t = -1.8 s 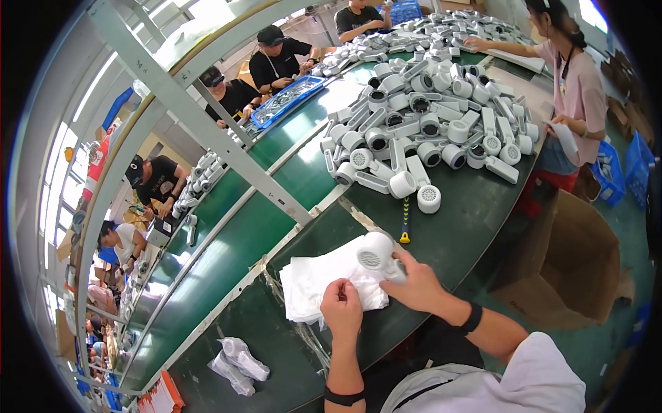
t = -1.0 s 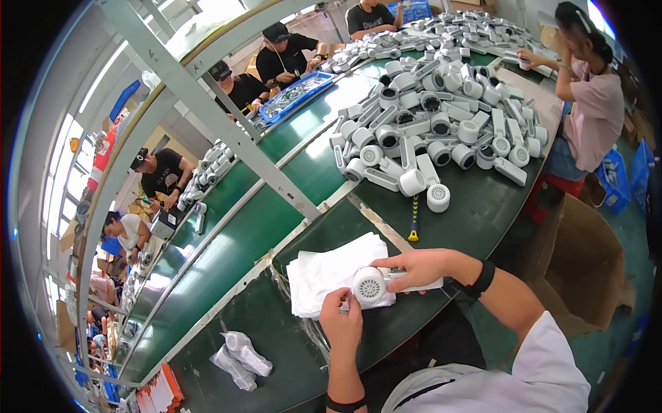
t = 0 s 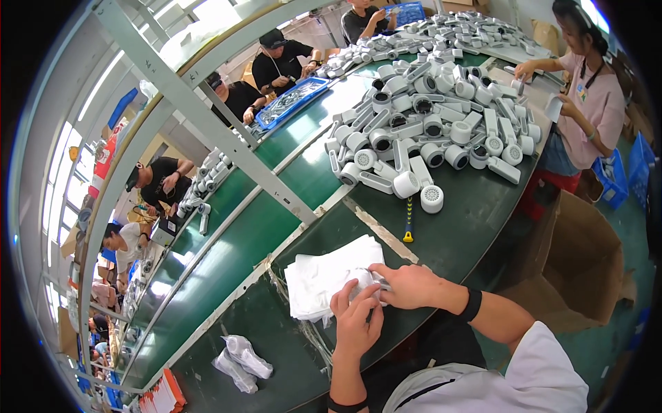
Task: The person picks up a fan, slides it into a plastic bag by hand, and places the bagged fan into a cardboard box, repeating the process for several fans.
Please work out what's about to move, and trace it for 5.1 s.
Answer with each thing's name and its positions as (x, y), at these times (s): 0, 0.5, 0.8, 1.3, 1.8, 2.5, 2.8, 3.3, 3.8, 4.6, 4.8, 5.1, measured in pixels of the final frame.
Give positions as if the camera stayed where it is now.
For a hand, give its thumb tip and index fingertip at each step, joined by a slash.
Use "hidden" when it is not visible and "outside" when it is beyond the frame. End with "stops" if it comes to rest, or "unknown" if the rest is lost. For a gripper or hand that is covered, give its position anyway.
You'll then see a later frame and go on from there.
white handheld fan: (372, 283) (379, 286) (382, 281) (374, 287) (384, 281) (338, 310) (283, 323) (248, 353) (257, 344) stops
white handheld fan: (427, 186) (427, 186) (427, 186) (427, 186) (427, 186) (427, 186) (427, 186) (425, 186) (429, 200) (407, 253) (377, 258) (378, 254)
clear plastic bag: (360, 283) (364, 282) (372, 275) (367, 284) (382, 283) (347, 306) (285, 323) (250, 353) (257, 344) stops
left hand: (377, 306)/(376, 302) (368, 297)/(358, 295) (372, 302)/(371, 298) (381, 297)/(377, 290) (393, 314)/(388, 305) (333, 305)/(345, 288) (291, 332)/(284, 321) (259, 355)/(238, 355) (371, 311)/(364, 300) (361, 287)/(361, 282) (361, 285)/(362, 282) (349, 285)/(348, 280)
right hand: (381, 295)/(374, 268) (376, 287)/(381, 278) (379, 282)/(378, 272) (382, 289)/(381, 270) (383, 275)/(385, 274) (390, 305)/(390, 304) (411, 296)/(409, 298) (442, 184)/(425, 176) (441, 196)/(427, 189) (398, 281)/(397, 263) (372, 285)/(378, 261) (378, 279)/(381, 258)

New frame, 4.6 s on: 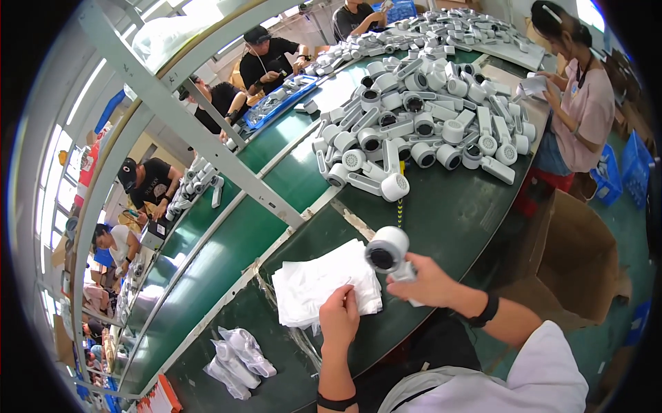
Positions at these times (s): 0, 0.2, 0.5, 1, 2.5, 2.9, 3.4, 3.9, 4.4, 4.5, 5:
white handheld fan: (395, 263) (364, 265) (366, 260) (370, 263) (384, 296) (374, 293) (373, 291) (371, 293) (367, 280) (368, 280) (350, 303)
clear plastic bag: (346, 286) (349, 288) (342, 289) (342, 289) (342, 299) (346, 297) (356, 291) (362, 288) (366, 287) (367, 285) (352, 303)
left hand: (350, 293)/(349, 288) (350, 292)/(350, 288) (337, 291)/(337, 286) (337, 288)/(334, 288) (346, 307)/(343, 302) (349, 308)/(344, 305) (359, 311)/(355, 310) (363, 313)/(361, 312) (382, 326)/(378, 325) (382, 332)/(378, 327) (339, 307)/(355, 294)
right hand: (388, 287)/(386, 269) (361, 291)/(367, 267) (367, 286)/(370, 263) (368, 285)/(378, 265) (388, 302)/(365, 272) (380, 296)/(370, 271) (376, 295)/(376, 274) (375, 300)/(367, 289) (374, 287)/(382, 287) (374, 289)/(381, 288) (375, 298)/(381, 303)

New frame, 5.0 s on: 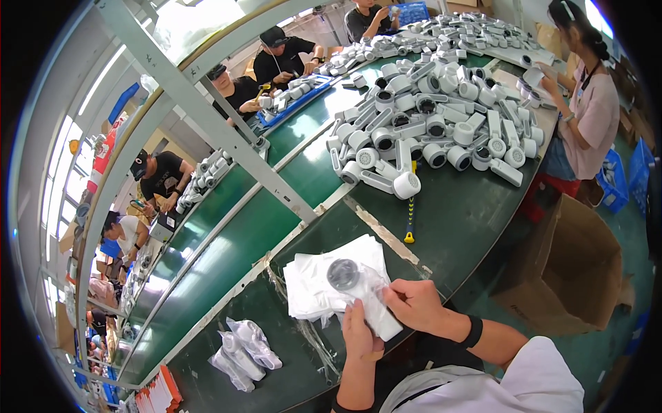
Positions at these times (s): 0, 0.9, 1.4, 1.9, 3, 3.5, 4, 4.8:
white handheld fan: (361, 295) (264, 335) stops
white handheld fan: (405, 173) (405, 173) (405, 173) (410, 173) (382, 255) (394, 263) (394, 295) (391, 301)
clear plastic bag: (363, 295) (265, 332) (265, 339) stops
clear plastic bag: hidden hidden hidden (348, 273) (350, 281) (350, 281) (352, 288) (356, 290)
left hand: (350, 299)/(365, 287) (276, 339)/(258, 340) (371, 311)/(363, 299) (383, 284)/(374, 278) (349, 281)/(348, 281) (358, 282)/(354, 282) (355, 296)/(354, 292) (350, 298)/(347, 294)
right hand: (385, 291)/(391, 296) (401, 307)/(401, 309) (420, 173)/(408, 160) (418, 172)/(412, 168) (381, 273)/(387, 254) (397, 282)/(400, 259) (399, 306)/(377, 272) (397, 311)/(375, 271)

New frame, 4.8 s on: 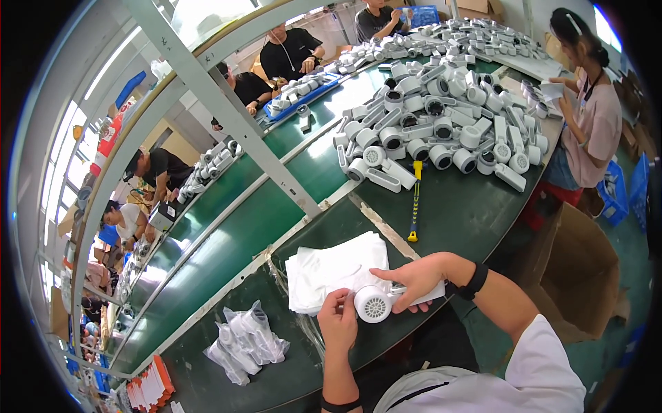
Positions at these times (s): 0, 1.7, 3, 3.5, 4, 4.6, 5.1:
white handheld fan: (393, 298) (382, 287) (334, 303) (266, 339) (273, 328) (279, 329) (286, 331)
clear plastic bag: (357, 287) (367, 284) (346, 306) (266, 339) (274, 328) (279, 329) (287, 331)
left hand: (351, 295)/(348, 291) (374, 304)/(374, 297) (340, 307)/(340, 292) (276, 352)/(263, 358) (283, 338)/(250, 340) (286, 345)/(266, 348) (289, 343)/(274, 348)
right hand: (398, 309)/(376, 269) (383, 297)/(382, 273) (396, 322)/(398, 318) (390, 337)/(392, 338) stops

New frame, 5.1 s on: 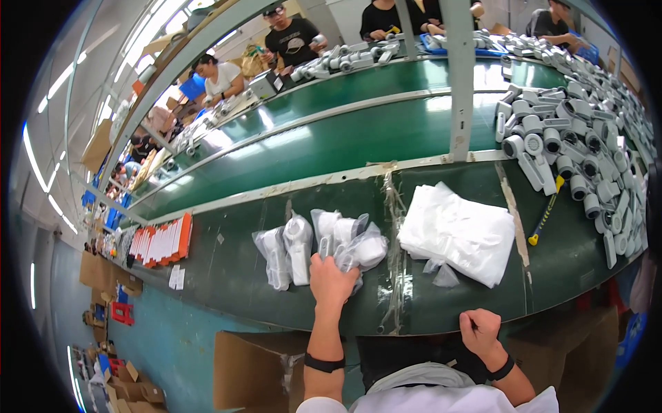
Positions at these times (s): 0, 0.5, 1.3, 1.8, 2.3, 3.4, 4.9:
white handheld fan: (327, 237) (249, 301) (296, 361) hidden hidden hidden hidden
white handheld fan: (346, 240) (279, 312) (309, 362) hidden hidden hidden hidden
white handheld fan: (362, 256) (316, 338) (323, 367) hidden hidden hidden hidden
pair of bagged white fans: (287, 252) (287, 252) (287, 252) (287, 252) (287, 252) (285, 250) (306, 397)
clear plastic bag: (327, 237) (249, 301) (296, 361) hidden hidden hidden hidden
clear plastic bag: (346, 240) (279, 312) (309, 362) hidden hidden hidden hidden
clear plastic bag: (362, 256) (316, 338) (323, 367) hidden hidden hidden hidden
left hand: (355, 269)/(334, 265) (298, 341)/(272, 326) (306, 363)/(309, 370) (295, 359)/(291, 361) (230, 346)/(231, 345) (297, 270)/(280, 265) (320, 395)/(318, 404)
right hand: (462, 314)/(464, 318) (475, 308)/(474, 314) (437, 318)/(443, 324) (433, 327)/(441, 329) (371, 336)/(380, 338) (418, 321)/(424, 323) (493, 298)/(495, 303)

